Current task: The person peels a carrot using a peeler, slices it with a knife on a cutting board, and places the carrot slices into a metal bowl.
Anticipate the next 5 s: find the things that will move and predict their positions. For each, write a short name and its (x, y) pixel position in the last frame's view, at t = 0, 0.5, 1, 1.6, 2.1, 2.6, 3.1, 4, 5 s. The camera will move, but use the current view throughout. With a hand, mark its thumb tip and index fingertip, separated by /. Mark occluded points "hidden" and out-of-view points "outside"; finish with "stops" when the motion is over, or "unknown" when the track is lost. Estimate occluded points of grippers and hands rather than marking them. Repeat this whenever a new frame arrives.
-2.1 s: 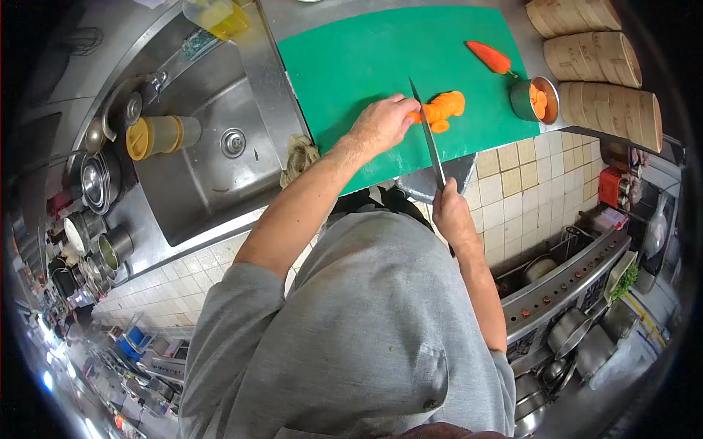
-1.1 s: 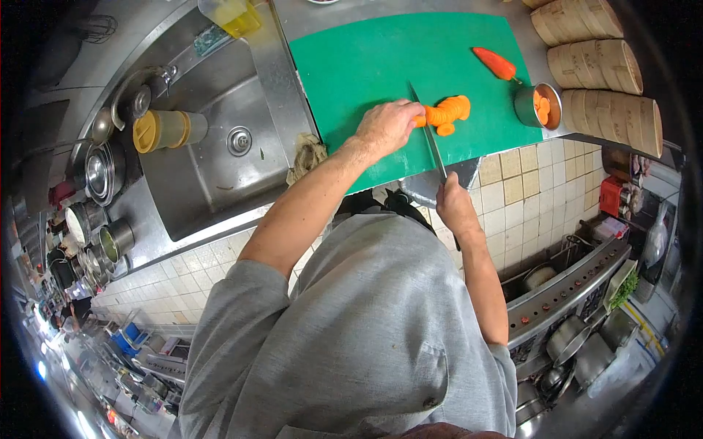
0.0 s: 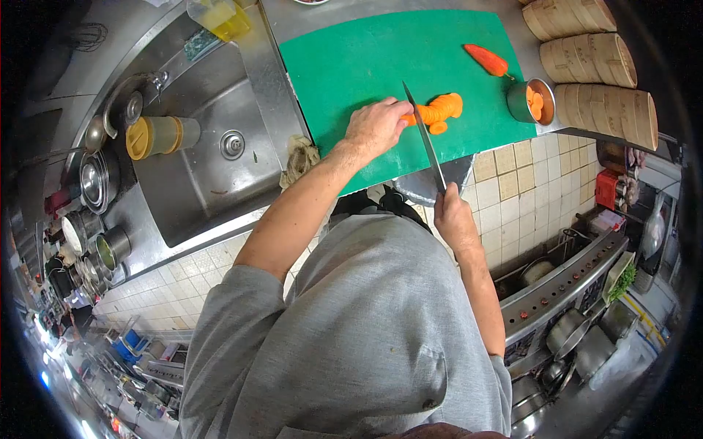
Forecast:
right hand: (439, 197)/(447, 195) (439, 191)/(446, 190) (434, 191)/(439, 189) (442, 194)/(449, 193) (433, 181)/(440, 180) (437, 199)/(444, 198) (435, 190)/(443, 189) (443, 201)/(450, 199) (442, 204)/(450, 202)

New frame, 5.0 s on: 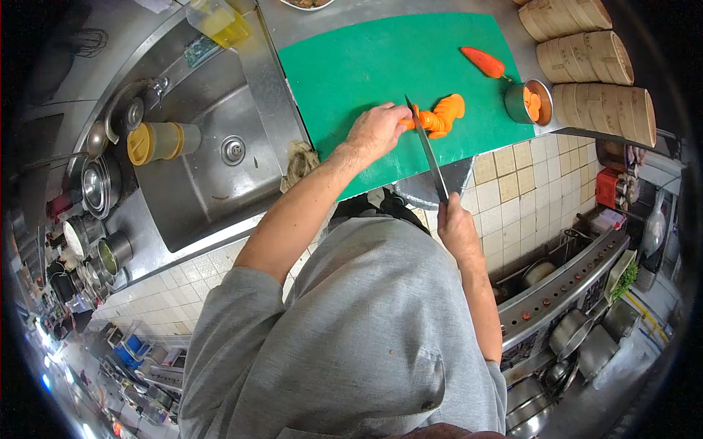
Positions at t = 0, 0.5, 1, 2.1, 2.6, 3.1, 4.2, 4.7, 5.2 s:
chef's knife with black handle: (429, 154) (433, 168) (430, 162) (429, 163) (427, 168) (425, 164) (430, 153) stops
right hand: (442, 206)/(450, 205) (446, 221)/(453, 219) (444, 214)/(451, 213) (444, 213)/(451, 213) (433, 216)/(433, 220) (434, 205)/(441, 210) (443, 205)/(450, 203) stops

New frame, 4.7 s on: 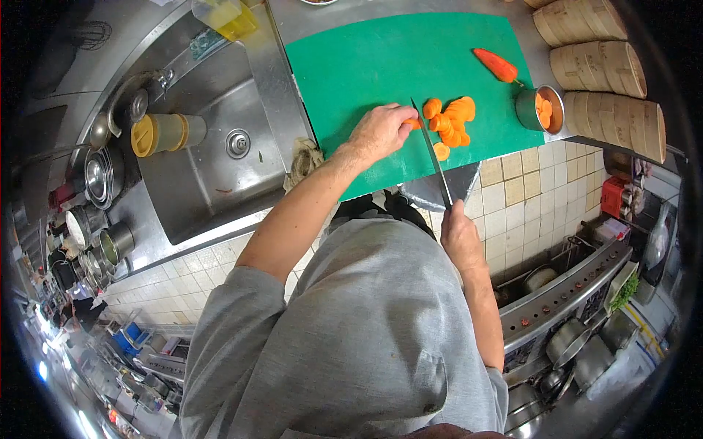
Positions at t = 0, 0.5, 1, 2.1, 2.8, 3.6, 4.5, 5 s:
left hand: (409, 125)/(413, 116) (408, 125)/(411, 117) (409, 126)/(410, 119) (406, 127)/(407, 120) (406, 127)/(404, 121) (402, 127)/(403, 122) stops
right hand: (447, 214)/(452, 211) (446, 210)/(453, 208) (442, 201)/(447, 198) (444, 213)/(452, 210) (443, 212)/(450, 211) (441, 211)/(448, 210) stops

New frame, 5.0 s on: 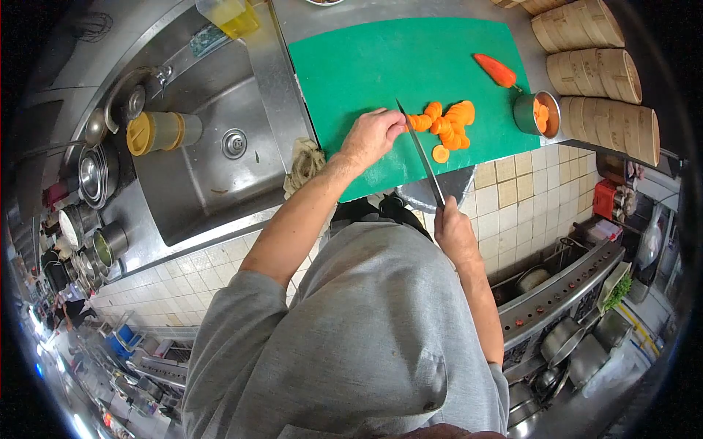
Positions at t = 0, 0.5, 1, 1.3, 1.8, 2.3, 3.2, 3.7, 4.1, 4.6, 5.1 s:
chef's knife with black handle: (424, 159) (419, 155) (421, 159) (417, 159) (461, 170) (481, 177) (477, 85) stops
peeled carrot: (404, 126) (403, 127) (401, 128) (401, 128) (403, 127) (432, 180) hidden hidden hidden hidden hidden
small metal bowl of carrot slices: (537, 114) (537, 114) (537, 114) (537, 114) (537, 114) (537, 114) (537, 114) (536, 110) (553, 124) (380, 113) (361, 106)
left hand: (404, 127)/(401, 123) (400, 128)/(401, 124) (399, 128)/(400, 124) (400, 129)/(401, 125) (403, 134)/(404, 121) (434, 184)/(438, 173) (324, 280)/(307, 271) (326, 326)/(309, 320) (307, 224)/(294, 201) (330, 97)/(333, 74) (371, 122)/(372, 111)
right hand: (439, 211)/(446, 208) (435, 205)/(439, 202) (435, 211)/(442, 208) (431, 205)/(437, 203) (449, 219)/(447, 221) (483, 221)/(490, 216) (559, 135)/(564, 130) (546, 119)/(545, 110) (562, 136)/(563, 122) (405, 126)/(405, 99) (379, 119)/(386, 96)

